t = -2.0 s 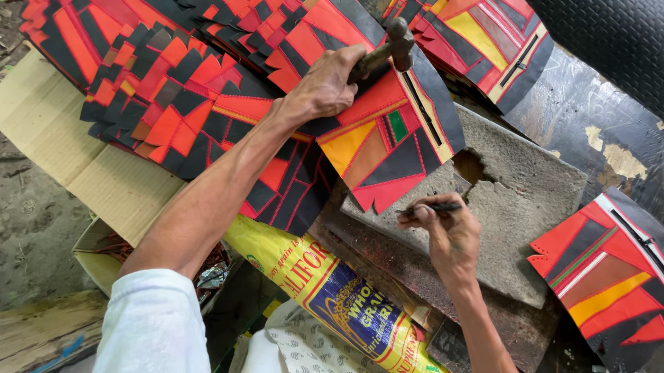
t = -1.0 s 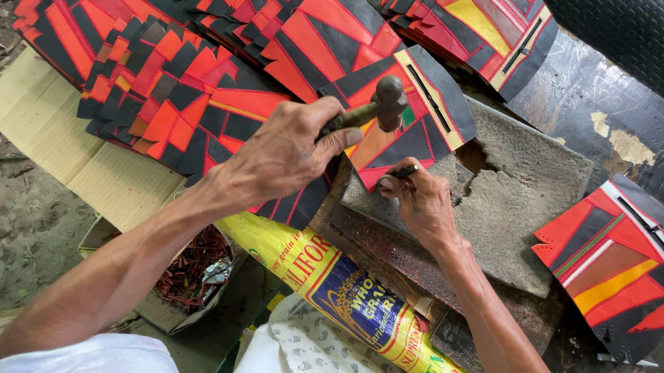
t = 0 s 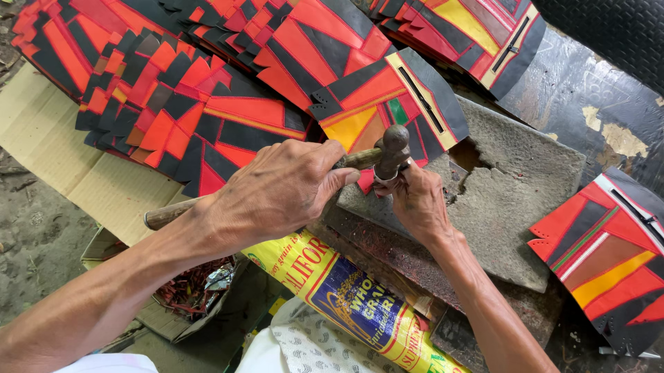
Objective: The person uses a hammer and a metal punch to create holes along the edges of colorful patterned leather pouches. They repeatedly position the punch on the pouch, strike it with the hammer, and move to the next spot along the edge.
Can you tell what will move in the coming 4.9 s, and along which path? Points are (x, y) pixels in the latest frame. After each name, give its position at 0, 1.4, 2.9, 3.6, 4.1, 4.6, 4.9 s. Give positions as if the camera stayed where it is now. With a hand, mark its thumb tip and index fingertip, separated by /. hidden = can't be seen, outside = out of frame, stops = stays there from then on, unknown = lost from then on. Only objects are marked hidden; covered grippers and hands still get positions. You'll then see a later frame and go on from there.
ball-peen hammer with wooden handle: (355, 160) (361, 153) (410, 104) (336, 124) (342, 104) (343, 138) (349, 148)
patchwork leather pouch with green patch: (389, 116) (389, 116) (389, 116) (399, 120) (404, 122) (401, 116) (401, 116)
left hand: (354, 180)/(323, 173) (360, 175)/(331, 165) (406, 147)/(386, 123) (355, 147)/(334, 129) (354, 122)/(331, 115) (351, 159)/(324, 152) (358, 170)/(329, 163)
right hand: (400, 177)/(383, 158) (387, 169)/(385, 165) (378, 169)/(383, 165) (394, 167)/(392, 170) (389, 175)/(387, 173) (390, 175)/(387, 174) (381, 180)/(382, 175)

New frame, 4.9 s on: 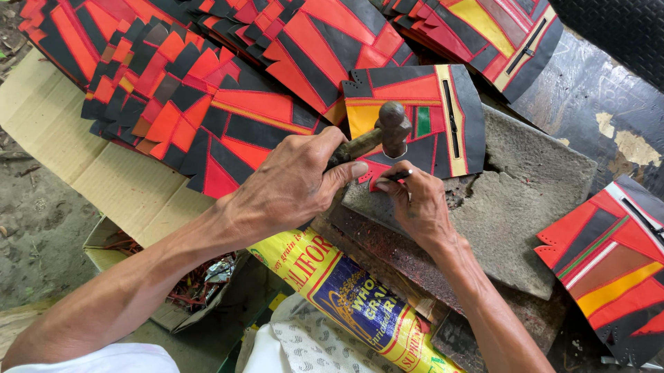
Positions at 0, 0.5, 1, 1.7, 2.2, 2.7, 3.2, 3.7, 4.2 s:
ball-peen hammer with wooden handle: (357, 147) (403, 160) (369, 156) (414, 133) (366, 152) (377, 150) (371, 153) (367, 156) (414, 90)
thin metal hole punch: (395, 176) (398, 174) (400, 172) (404, 169) (407, 167) (397, 171) (403, 172) (408, 165) (394, 167)
left hand: (365, 170)/(336, 162) (399, 183)/(400, 134) (366, 178)/(340, 167) (409, 166)/(397, 140) (363, 175)/(339, 165) (376, 172)/(356, 156) (363, 175)/(341, 164) (362, 178)/(337, 168) (395, 138)/(386, 110)
right hand: (387, 180)/(387, 175) (387, 182)/(382, 175) (393, 171)/(389, 167) (388, 175)/(390, 170) (394, 168)/(393, 162) (389, 171)/(388, 166) (395, 170)/(392, 160) (397, 166)/(393, 155) (386, 171)/(385, 163)

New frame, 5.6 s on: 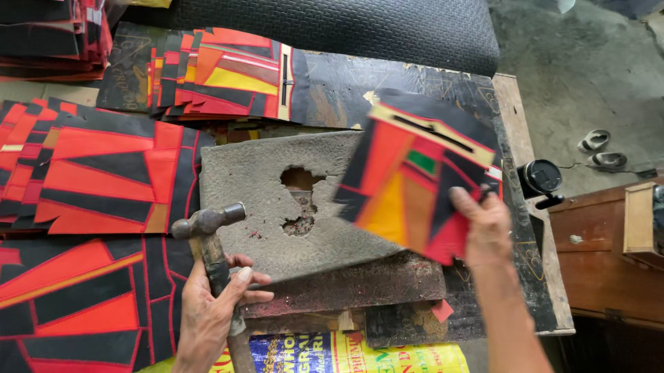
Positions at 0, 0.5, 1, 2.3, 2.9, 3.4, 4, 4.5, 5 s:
ball-peen hammer with wooden handle: (216, 267) (222, 265) (246, 254) (174, 199) (206, 245) (211, 220) (196, 236) (198, 232) (171, 215)
thin metal hole punch: (485, 192) hidden hidden (351, 194) (337, 202) (276, 214) (274, 219) (270, 223) (266, 228)
patchwork leather pouch with green patch: (417, 181) (443, 192) (453, 189) stops
patchwork leather pouch with white stripe and yellow wedge: (247, 73) (247, 73) (247, 73) (253, 185) (235, 198) (235, 183) (214, 191) stops
left hand: (244, 269)/(239, 258) (246, 266)/(244, 261) (268, 262)/(264, 258) (204, 197)/(186, 195) (230, 239)/(214, 238) (234, 221)/(210, 215) (203, 251)/(192, 255) (220, 253)/(198, 249) (195, 256)/(172, 234)
right hand: (455, 193)/(460, 182) (379, 232)/(377, 199) (349, 155)/(351, 142) (351, 187)/(337, 193) (335, 204)/(332, 199) (270, 224)/(270, 220) (267, 227)/(269, 227) (262, 233)/(263, 231) (260, 239)/(259, 231)

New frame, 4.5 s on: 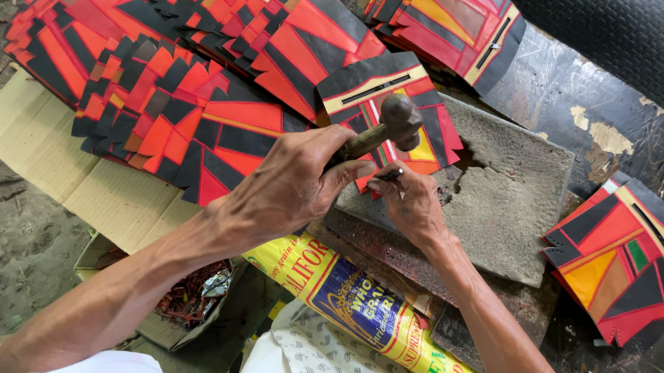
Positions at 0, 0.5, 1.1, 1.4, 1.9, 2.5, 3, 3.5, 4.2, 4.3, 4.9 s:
ball-peen hammer with wooden handle: (361, 143) (401, 109) (354, 162) (355, 161) (372, 165) (357, 156) (414, 121) (358, 155) (366, 154) (383, 146) (341, 169)
thin metal hole punch: (389, 175) (382, 178) (393, 173) (394, 173) (386, 182) (397, 170) (395, 185) (400, 166) (392, 174) (394, 168) (404, 171)
left hand: (368, 172)/(350, 157) (397, 158)/(387, 127) (351, 184)/(324, 173) (353, 182)/(326, 171) (370, 183)/(350, 175) (356, 177)/(329, 171) (396, 157)/(392, 140) (358, 175)/(331, 168) (368, 173)/(339, 163) (382, 166)/(359, 156) (342, 182)/(321, 181)
right hand: (377, 180)/(379, 178) (372, 184)/(375, 176) (389, 174)/(382, 158) (385, 174)/(381, 164) (383, 182)/(375, 171) (387, 170)/(384, 165) (380, 178)/(382, 174) (390, 167)/(388, 163) (387, 167)/(386, 163) (388, 171)/(385, 167) (400, 167)/(398, 173)

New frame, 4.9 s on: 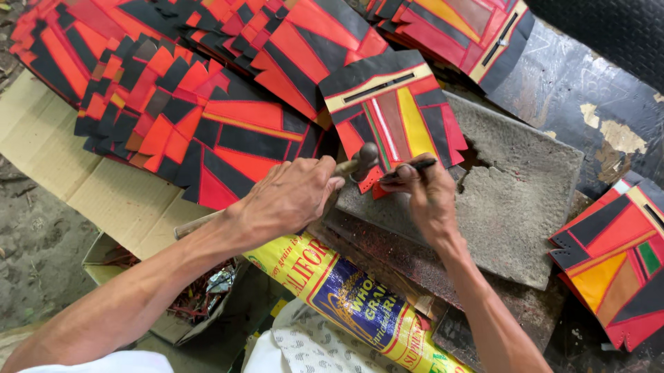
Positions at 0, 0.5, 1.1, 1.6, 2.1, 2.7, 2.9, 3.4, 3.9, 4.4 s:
ball-peen hammer with wooden handle: (342, 169) (346, 169) (347, 168) (377, 177) (368, 168) (385, 155) (391, 152) (376, 159) (373, 159) (392, 163)
thin metal hole punch: (407, 170) (404, 181) (398, 184) (396, 190) (398, 185) (399, 180) (393, 179) (395, 180) (400, 177) (402, 180)
left hand: (343, 182)/(322, 181) (342, 183)/(322, 181) (347, 180)/(325, 177) (382, 191)/(358, 181) (365, 189)/(341, 179) (378, 178)/(353, 168) (393, 171)/(368, 159) (367, 183)/(343, 174) (367, 181)/(341, 174) (403, 172)/(389, 156)
right hand: (403, 166)/(401, 172) (396, 184)/(397, 185) (389, 189)/(393, 188) (390, 186)/(383, 178) (406, 182)/(394, 172) (392, 183)/(389, 179) (387, 183)/(382, 178) (394, 181)/(395, 170) (398, 178)/(393, 168) (388, 180)/(389, 173)

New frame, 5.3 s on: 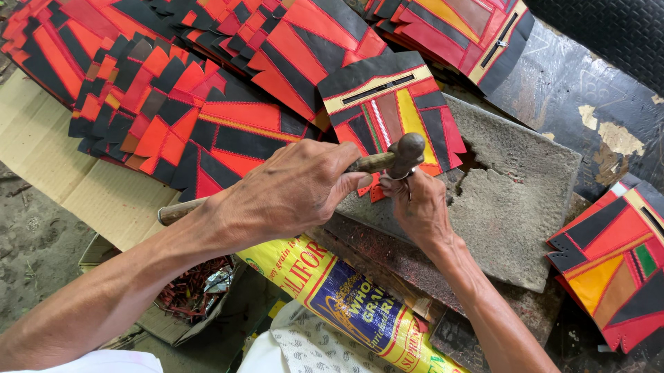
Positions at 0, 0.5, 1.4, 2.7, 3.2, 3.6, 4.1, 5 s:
ball-peen hammer with wooden handle: (371, 163) (363, 166) (342, 76) (336, 66) (349, 108) (377, 157) (351, 160) (331, 166)
thin metal hole punch: (398, 177) (395, 175) (452, 201) (400, 174) (396, 173) (389, 173) (389, 175) (396, 179)
patchwork leather pouch with white stripe and yellow wedge: (390, 120) (390, 120) (372, 129) (369, 120) stops
left hand: (369, 183)/(345, 172) (358, 181)/(339, 172) (326, 93)/(334, 75) (329, 95)/(313, 78) (355, 138)/(326, 118) (382, 173)/(367, 159) (349, 176)/(331, 168) (328, 182)/(312, 178)
right hand: (391, 176)/(392, 170) (386, 174)/(391, 167) (451, 199)/(441, 197) (389, 177)/(388, 177) (386, 177)/(385, 176) (375, 175)/(384, 174) (379, 178)/(385, 170) (386, 183)/(380, 179)

